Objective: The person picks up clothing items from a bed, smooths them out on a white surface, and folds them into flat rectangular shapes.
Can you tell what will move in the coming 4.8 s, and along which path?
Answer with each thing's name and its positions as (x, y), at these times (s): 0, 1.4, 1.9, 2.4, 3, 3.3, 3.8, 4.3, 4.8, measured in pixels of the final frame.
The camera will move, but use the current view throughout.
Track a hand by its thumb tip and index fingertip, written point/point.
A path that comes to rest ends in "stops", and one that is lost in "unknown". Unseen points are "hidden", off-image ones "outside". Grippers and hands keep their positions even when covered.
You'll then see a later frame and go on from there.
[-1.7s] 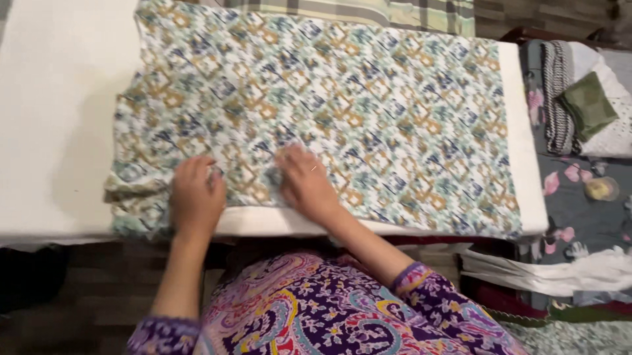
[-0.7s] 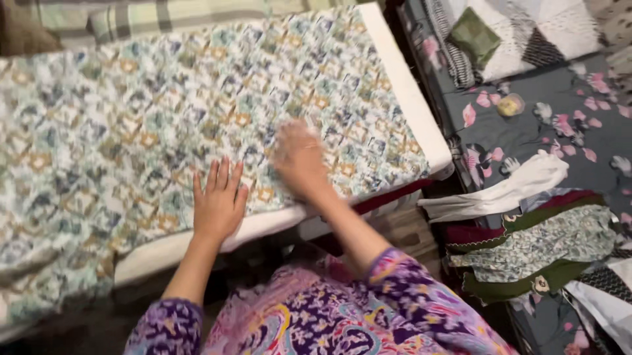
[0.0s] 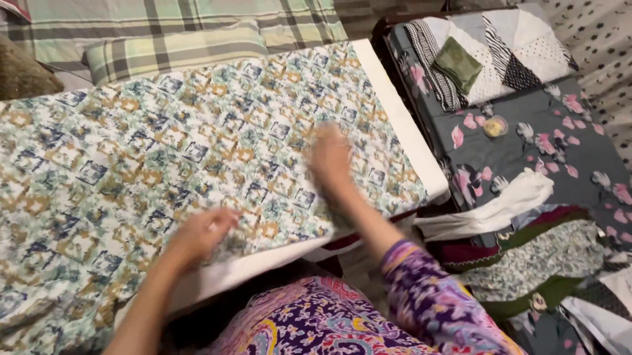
green and blue patterned tunic: (188, 170) (188, 170) (188, 170) (188, 170) (213, 171) (201, 169) (196, 163) (196, 165) (189, 155)
left hand: (234, 217)/(236, 223) (192, 83)/(167, 74) (191, 83)/(169, 76) (245, 126)/(230, 105) (347, 237)/(352, 228) (293, 252)/(301, 237) (220, 275)/(219, 261) (175, 282)/(177, 262) (158, 260)/(161, 253)
right hand: (322, 142)/(314, 140) (333, 41)/(338, 35) (319, 91)/(329, 77) (284, 138)/(294, 113) (423, 193)/(442, 185) (415, 201)/(424, 202) (428, 204)/(433, 199) (440, 202)/(429, 192) (437, 154)/(442, 155)

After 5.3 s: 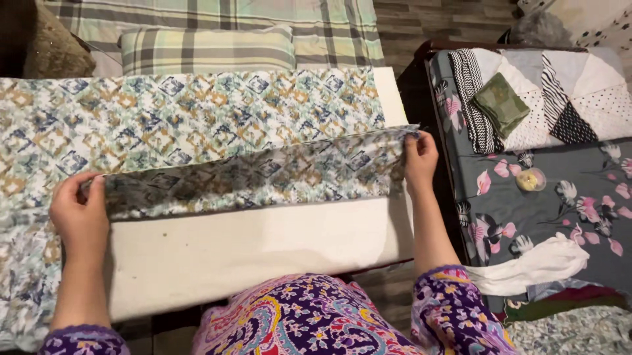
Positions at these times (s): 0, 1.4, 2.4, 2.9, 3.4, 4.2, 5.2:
green and blue patterned tunic: (163, 148) (191, 147) (163, 145) (185, 142) (185, 140) (189, 143) (212, 138)
left hand: (96, 180)/(97, 175) (123, 168)/(123, 165) (117, 174)/(113, 159) outside/(10, 350) (88, 326)/(64, 322) outside outside
right hand: (411, 137)/(411, 136) (324, 156)/(341, 133) (326, 161)/(337, 136) (235, 241)/(219, 221) (162, 302)/(136, 288) (114, 263)/(106, 254) (54, 142)/(53, 133)

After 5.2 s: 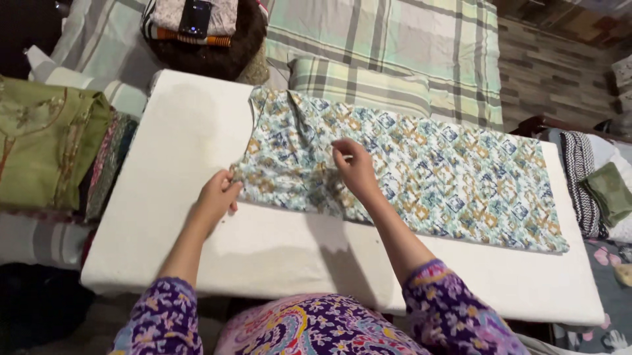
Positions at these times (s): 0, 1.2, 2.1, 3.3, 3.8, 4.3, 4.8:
green and blue patterned tunic: (395, 168) (364, 158) (378, 168) (380, 168) (387, 164) stops
left hand: (241, 187)/(237, 180) (228, 185)/(228, 188) (242, 184)/(233, 184) (239, 188)/(235, 184) (239, 180)/(231, 190) (242, 180)/(234, 184) (233, 192)/(236, 186)
right hand: (334, 151)/(332, 144) (330, 71)/(327, 50) (387, 142)/(394, 149) (417, 146)/(422, 139) (426, 115)/(438, 95) (418, 176)/(423, 153) (426, 199)/(425, 175)

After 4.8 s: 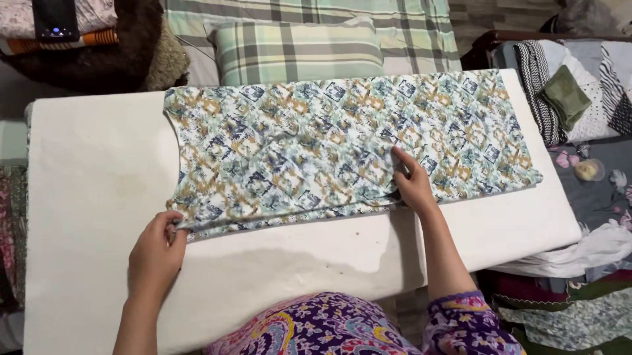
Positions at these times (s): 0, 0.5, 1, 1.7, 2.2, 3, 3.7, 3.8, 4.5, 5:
left hand: (180, 234)/(182, 224) (167, 232)/(178, 221) (272, 186)/(268, 162) (272, 188)/(269, 164) (272, 190)/(269, 165) (189, 239)/(184, 230) (176, 221)/(171, 232) (173, 224)/(170, 226) (175, 235)/(174, 226) (178, 227)/(176, 225)
right hand: (398, 174)/(392, 147) (378, 162)/(383, 143) (326, 167)/(331, 140) (353, 171)/(364, 145) (355, 172)/(366, 146) (370, 111)/(379, 90) (316, 4)/outside (318, 26)/outside (382, 144)/(391, 144) (366, 114)/(365, 97)

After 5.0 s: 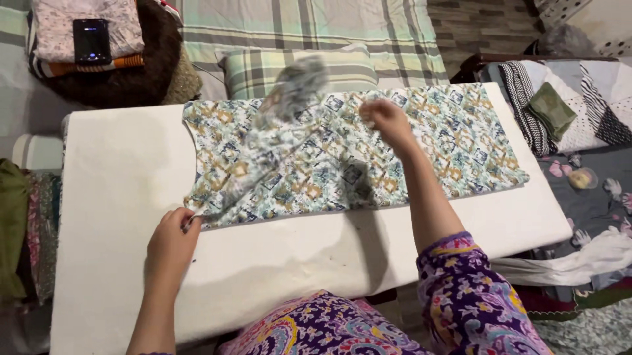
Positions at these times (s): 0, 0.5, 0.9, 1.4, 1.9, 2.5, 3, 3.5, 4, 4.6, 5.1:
green and blue patterned tunic: (351, 153) (351, 150) (349, 147) (347, 150) (312, 152) (333, 148) (344, 145) (344, 145) (352, 145) (340, 143) (342, 145)
left hand: (198, 219)/(195, 219) (200, 218)/(198, 213) (191, 217)/(189, 215) (307, 178)/(316, 166) (320, 165)/(316, 156) (340, 139)/(336, 138) (372, 155)/(358, 145) (364, 163)/(354, 145) (208, 209)/(194, 196) (194, 201)/(190, 196) (199, 204)/(194, 206)
right hand: (365, 118)/(363, 103) (313, 170)/(316, 165) (308, 156)/(309, 147) (385, 167)/(381, 154) (482, 155)/(476, 145) (516, 121)/(511, 118) (449, 155)/(446, 138) (464, 147)/(470, 128) (299, 133)/(316, 130) (285, 67)/(289, 68) (277, 91)/(274, 103)

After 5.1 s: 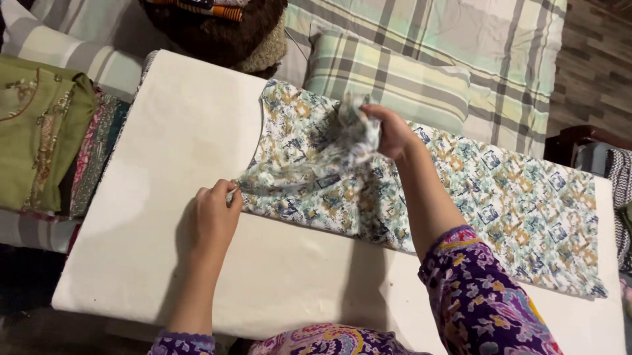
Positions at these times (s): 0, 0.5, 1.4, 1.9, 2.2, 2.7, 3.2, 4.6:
green and blue patterned tunic: (405, 187) (408, 190) (413, 186) (414, 190) (416, 192) (417, 188) (439, 146) (381, 178)
left hand: (236, 194)/(230, 194) (237, 187)/(232, 190) (237, 187)/(230, 182) (235, 192)/(232, 187) (233, 195)/(233, 188) (230, 197)/(234, 190) (240, 167)/(224, 180) (174, 215)/(159, 222)
right hand: (362, 106)/(352, 115) (376, 70)/(391, 46) (473, 175)/(480, 161) (425, 175)/(431, 174) (468, 198)/(477, 183) (463, 225)/(471, 211) (552, 271)/(569, 254) (562, 289)/(561, 294)

